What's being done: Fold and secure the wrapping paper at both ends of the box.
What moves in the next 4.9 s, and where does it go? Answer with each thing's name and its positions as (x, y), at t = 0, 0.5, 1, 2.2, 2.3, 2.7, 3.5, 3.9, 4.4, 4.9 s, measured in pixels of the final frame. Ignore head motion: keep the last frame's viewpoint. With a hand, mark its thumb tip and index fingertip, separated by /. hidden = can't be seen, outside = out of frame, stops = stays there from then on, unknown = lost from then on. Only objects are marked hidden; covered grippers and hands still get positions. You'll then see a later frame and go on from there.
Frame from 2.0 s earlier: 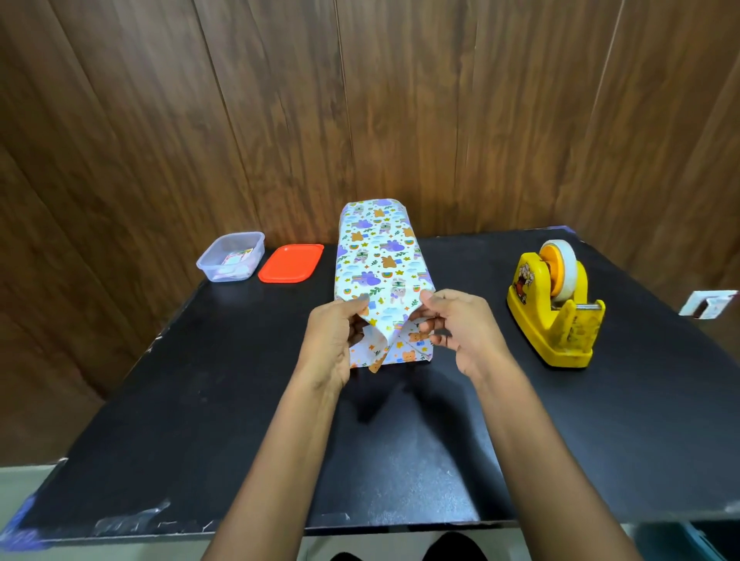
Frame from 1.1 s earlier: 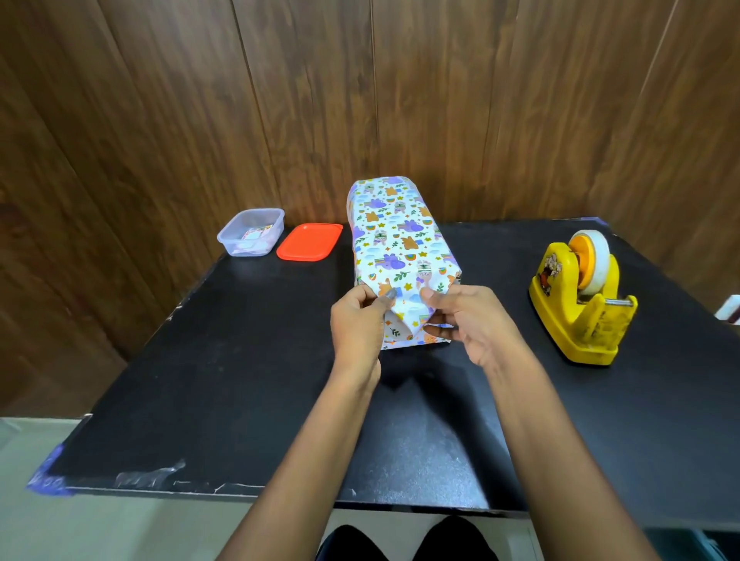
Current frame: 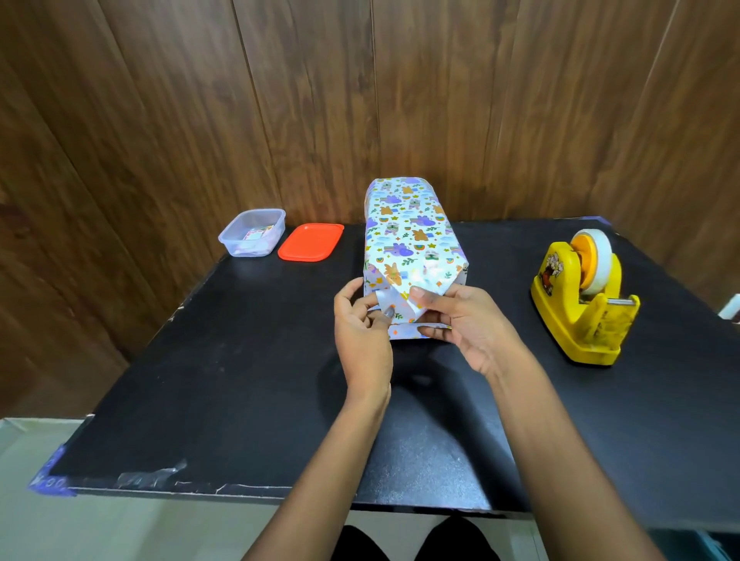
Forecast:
left hand: (388, 312)/(368, 280) (371, 283)/(384, 248) (377, 280)/(390, 251) (395, 291)/(400, 292) (396, 294)/(401, 293) (398, 288)/(407, 286) (387, 289)/(391, 281) (382, 262)/(396, 259) (398, 289)/(400, 281) (404, 300)/(397, 283)
right hand: (410, 292)/(411, 293) (411, 295)/(409, 296) (415, 294)/(409, 290) (422, 286)/(414, 286) (430, 279)/(418, 282) (428, 283)/(423, 290) (399, 249)/(390, 240) (401, 251)/(388, 240) (400, 251)/(389, 239) (407, 298)/(390, 238)

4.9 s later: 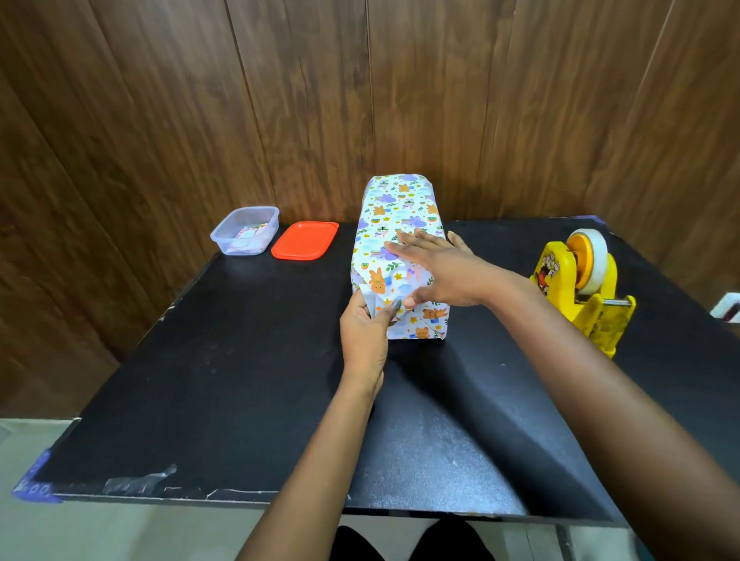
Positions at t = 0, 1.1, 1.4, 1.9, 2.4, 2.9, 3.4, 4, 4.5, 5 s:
left hand: (399, 300)/(392, 283) (377, 298)/(347, 314) (392, 289)/(353, 253) (367, 278)/(366, 255) (398, 280)/(393, 230) (400, 284)/(394, 231) stops
right hand: (402, 299)/(385, 238) (402, 286)/(385, 236) (398, 301)/(385, 235) (393, 294)/(383, 235) (399, 294)/(395, 230) (419, 283)/(396, 235) (607, 270)/(631, 282) (615, 298)/(606, 315) (621, 300)/(603, 319) (604, 336)/(596, 343)

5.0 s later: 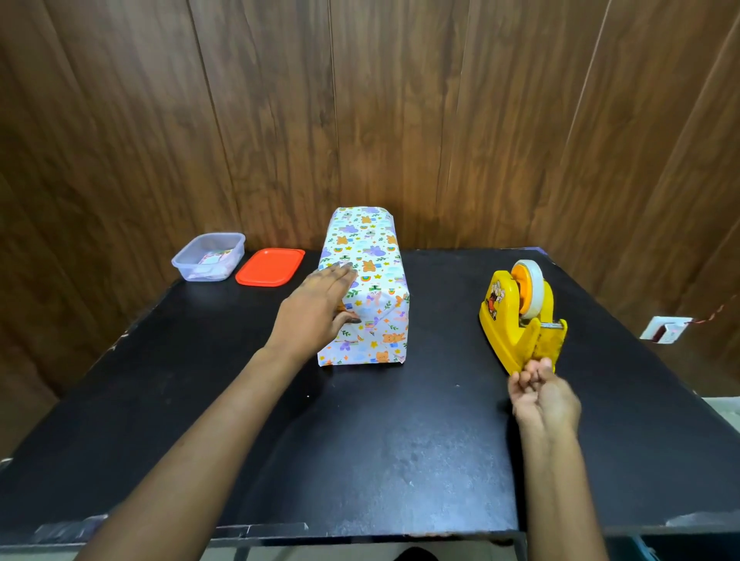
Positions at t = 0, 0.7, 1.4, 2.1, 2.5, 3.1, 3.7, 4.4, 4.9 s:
left hand: (361, 309)/(356, 261) (357, 308)/(354, 260) (355, 310)/(352, 264) (357, 313)/(351, 267) (365, 320)/(349, 276) (352, 315)/(353, 264) stops
right hand: (543, 353)/(535, 359) (377, 344)/(377, 347) (375, 336)/(372, 340) (376, 327)/(405, 339) (382, 335)/(409, 339) (544, 302)/(550, 323) (542, 319)/(540, 336) (541, 348)/(534, 357) (349, 334)/(345, 342)

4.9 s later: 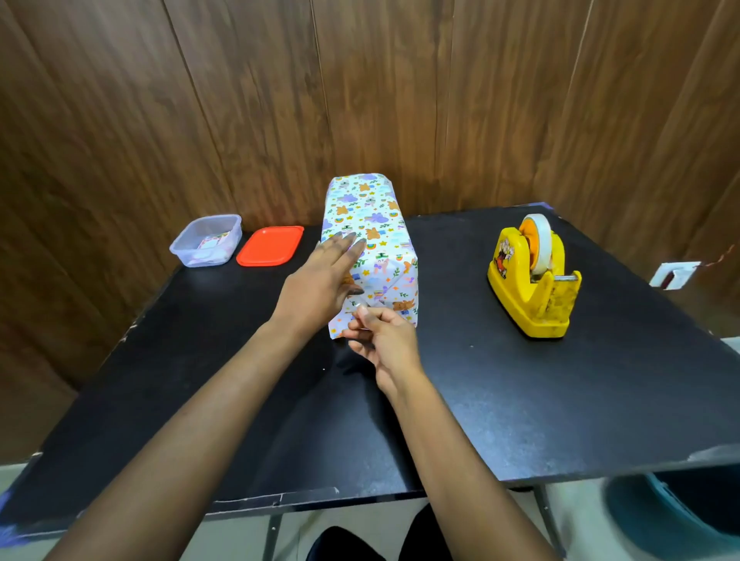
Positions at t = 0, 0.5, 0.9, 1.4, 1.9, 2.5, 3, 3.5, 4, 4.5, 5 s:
left hand: (356, 285)/(360, 237) (348, 282)/(361, 237) (350, 280)/(362, 234) (356, 283)/(358, 240) (353, 284)/(357, 243) (351, 274)/(358, 234) (343, 278)/(358, 238) (344, 280)/(359, 241) (344, 280)/(359, 241) (353, 281)/(360, 238) (535, 287)/(558, 271)
right hand: (358, 308)/(355, 315) (355, 299)/(349, 305) (353, 293)/(346, 302) (351, 299)/(357, 323) (349, 307)/(356, 329) (557, 251)/(580, 263) (557, 258)/(564, 267) (559, 258)/(554, 275) (562, 266)/(558, 268) (570, 267)/(537, 268) (618, 254)/(540, 257)

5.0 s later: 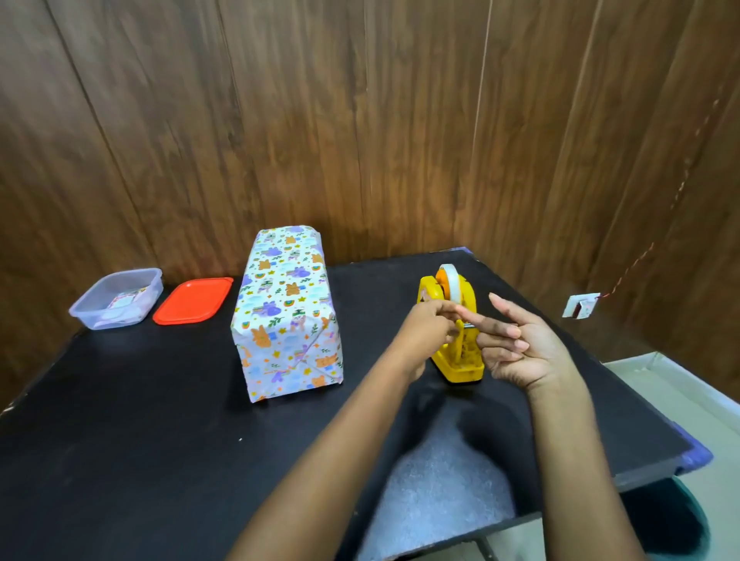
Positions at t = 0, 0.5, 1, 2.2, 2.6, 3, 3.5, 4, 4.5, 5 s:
left hand: (451, 332)/(468, 316) (462, 318)/(469, 307) (465, 323)/(466, 320) (467, 293)/(468, 291) (466, 294)/(468, 292) (468, 292)/(468, 292) (471, 308)/(478, 312) (403, 275)/(388, 287) (272, 339)/(276, 291) (273, 333)/(272, 286)
right hand: (502, 306)/(448, 306) (502, 297)/(449, 305) (488, 296)/(448, 312) (512, 308)/(463, 306) (500, 291)/(499, 285) (471, 300)/(464, 314) (479, 314)/(478, 334) (478, 321)/(471, 348) (473, 324)/(466, 346) (473, 326)/(462, 341)

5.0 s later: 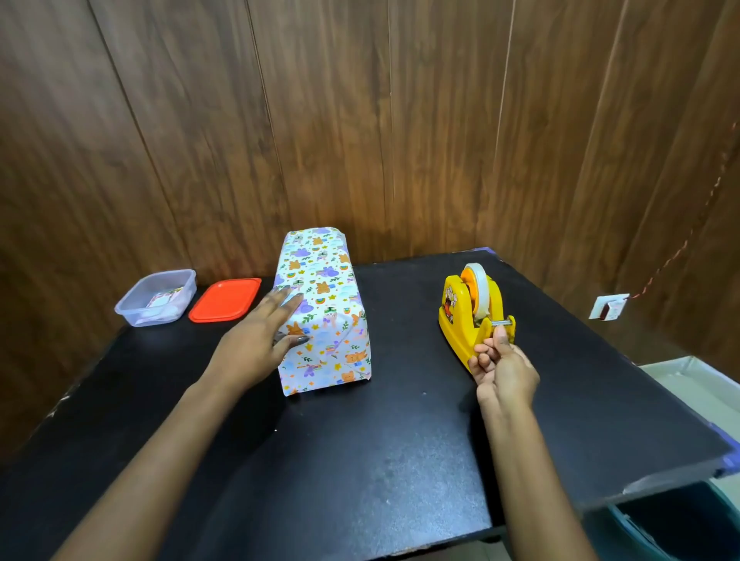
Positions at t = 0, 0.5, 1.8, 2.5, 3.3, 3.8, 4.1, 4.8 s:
box wrapped in patterned gift paper: (321, 305) (321, 305) (321, 305) (321, 305) (315, 219) (320, 316) stops
left hand: (302, 330)/(300, 285) (303, 328)/(301, 285) (292, 328)/(300, 287) (295, 334)/(302, 290) (274, 297)/(276, 253) (274, 291)/(281, 278) (301, 305)/(294, 281) (268, 316)/(261, 302)
right hand: (498, 324)/(488, 339) (367, 354)/(361, 364) (298, 342)/(286, 352) (296, 358)/(307, 388) (361, 282)/(342, 250) (356, 277)/(347, 288) (336, 292)/(337, 275) (357, 288)/(342, 298)

